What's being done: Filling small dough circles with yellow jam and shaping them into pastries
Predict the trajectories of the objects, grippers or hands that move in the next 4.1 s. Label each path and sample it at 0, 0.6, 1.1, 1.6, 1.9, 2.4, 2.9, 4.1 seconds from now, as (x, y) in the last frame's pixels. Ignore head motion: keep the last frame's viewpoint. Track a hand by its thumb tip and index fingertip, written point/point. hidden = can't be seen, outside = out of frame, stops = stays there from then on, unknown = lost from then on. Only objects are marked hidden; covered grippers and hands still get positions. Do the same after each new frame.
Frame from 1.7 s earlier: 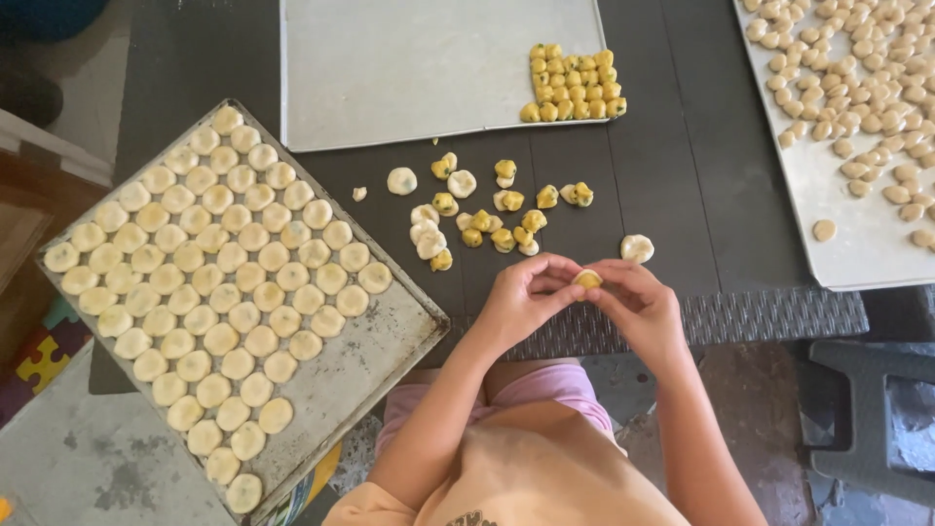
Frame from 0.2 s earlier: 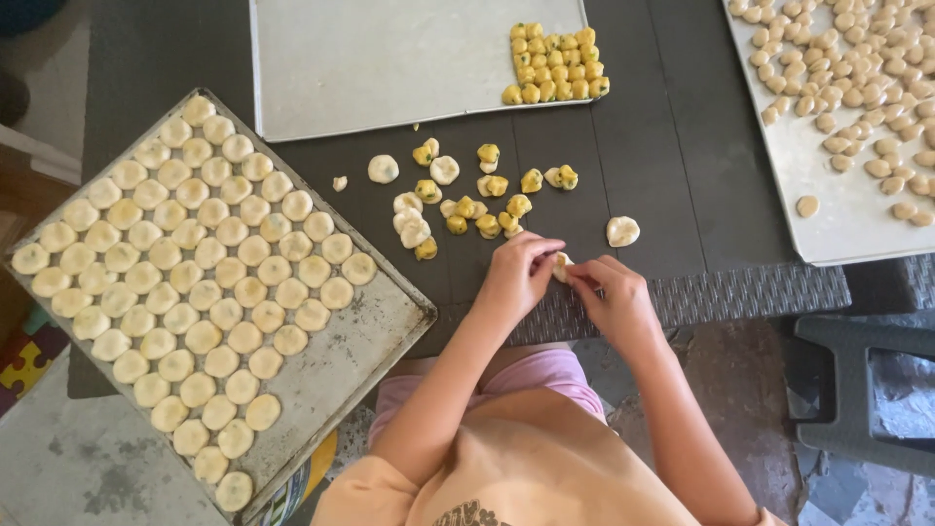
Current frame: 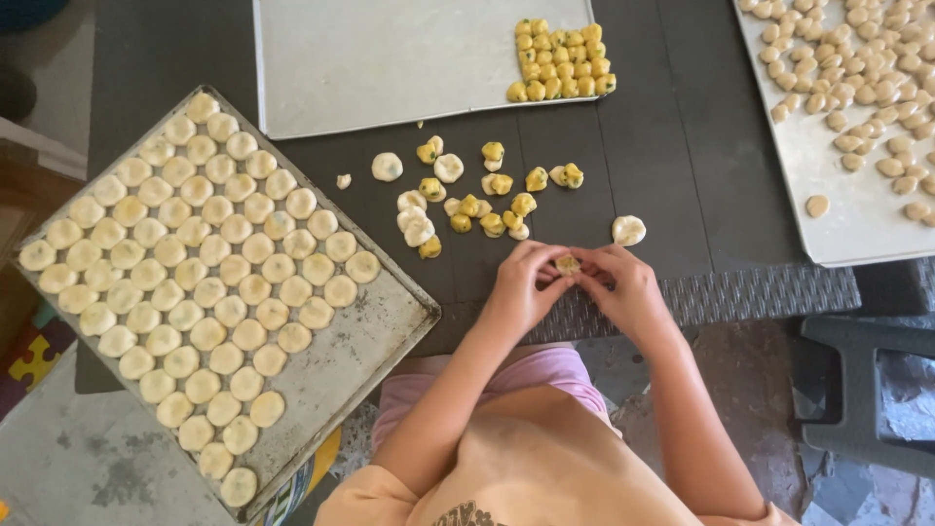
pale dough circle: (567, 264) (565, 254) (567, 261) (569, 268) (550, 283) (366, 403) (259, 404) hidden
pale dough circle: (628, 229) (628, 229) (628, 229) (628, 229) (627, 229) (602, 245) (300, 376) hidden
left hand: (568, 280)/(567, 249) (561, 269)/(572, 261) (574, 275)/(570, 255) (563, 269)/(562, 255) (552, 285)/(554, 265) (382, 393)/(389, 376) (280, 398)/(255, 374) (321, 439)/(277, 388)
right hand: (579, 281)/(574, 251) (577, 267)/(575, 262) (568, 270)/(598, 281) (590, 256)/(603, 270) (645, 222)/(651, 204) (597, 244)/(599, 222) (296, 394)/(289, 381) (298, 427)/(273, 376)

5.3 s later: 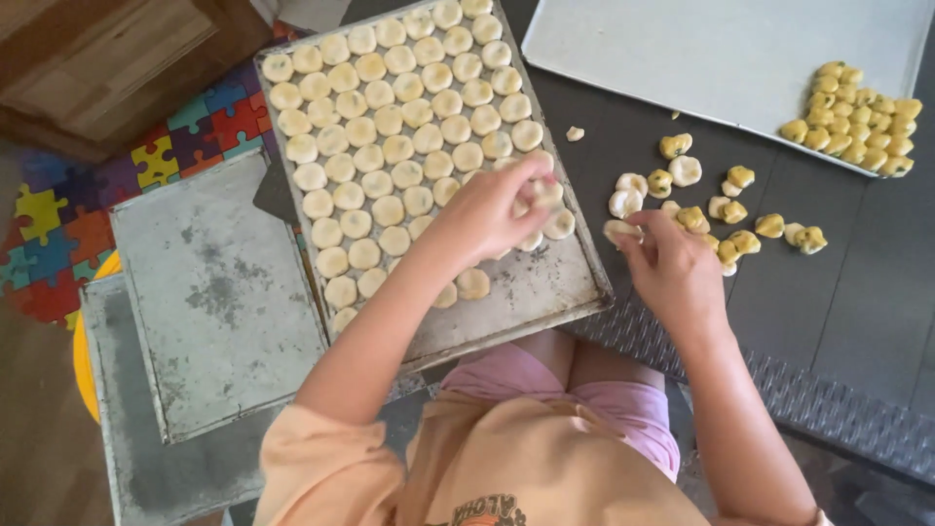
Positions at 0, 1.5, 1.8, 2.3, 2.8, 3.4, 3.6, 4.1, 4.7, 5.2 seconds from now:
green-specked dough circle: (545, 193) (496, 275) stops
pale dough circle: (621, 231) (530, 267) stops
pale dough circle: (625, 203) (624, 199) (666, 223) (564, 255) stops
pale dough circle: (631, 184) (631, 184) (633, 192) (480, 193) (377, 268) (408, 275) (383, 285) (355, 301) (334, 308) (345, 321)
left hand: (547, 218)/(554, 190) (583, 192)/(594, 178) (638, 204)/(633, 184) (491, 202)/(481, 170) (381, 268)/(371, 243) (408, 278)/(403, 255) (383, 289)/(376, 267) (354, 302)/(348, 284) (331, 309)/(326, 292) (343, 324)/(336, 299)
right hand: (618, 247)/(625, 226) (619, 215)/(606, 199) (662, 230)/(662, 213) (571, 259)/(571, 240) (523, 327)/(546, 253) (503, 336)/(507, 266) (504, 334)/(503, 269) (483, 341)/(472, 278) (428, 368)/(412, 299) (406, 381)/(382, 315)

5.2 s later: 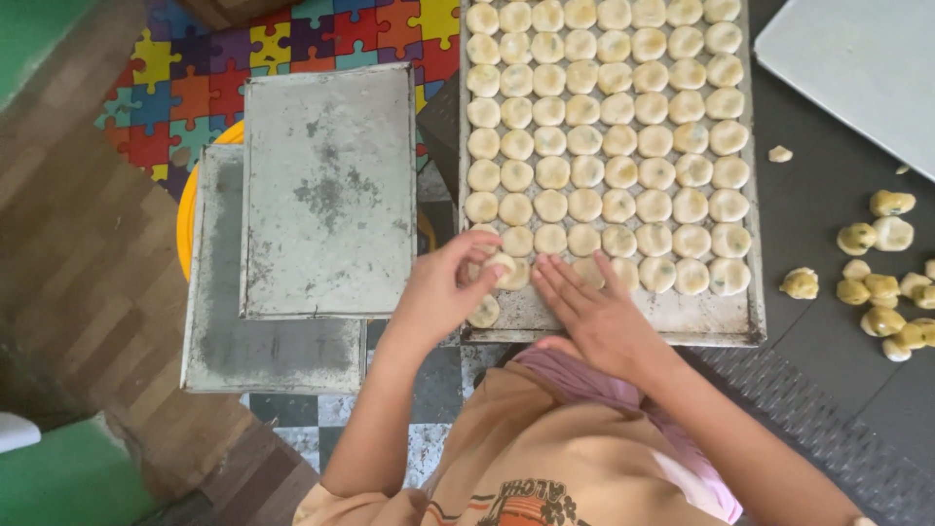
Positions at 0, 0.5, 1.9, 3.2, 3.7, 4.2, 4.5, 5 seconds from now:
pale dough circle: (500, 269) (519, 306) hidden hidden hidden hidden hidden hidden
pale dough circle: (893, 234) (893, 234) (893, 234) outside (749, 258) (546, 311) (539, 312) hidden
left hand: (503, 272)/(502, 245) (515, 306)/(519, 292) (488, 372)/(493, 307) outside (745, 261)/(762, 233) (552, 325)/(562, 296) (513, 324)/(523, 296) (520, 372)/(525, 312)
right hand: (533, 347)/(531, 275) (552, 314)/(547, 301) (508, 391)/(493, 316) (933, 257)/outside (866, 336)/(886, 288) (619, 351)/(612, 333) (536, 332)/(542, 303) (511, 393)/(530, 313)

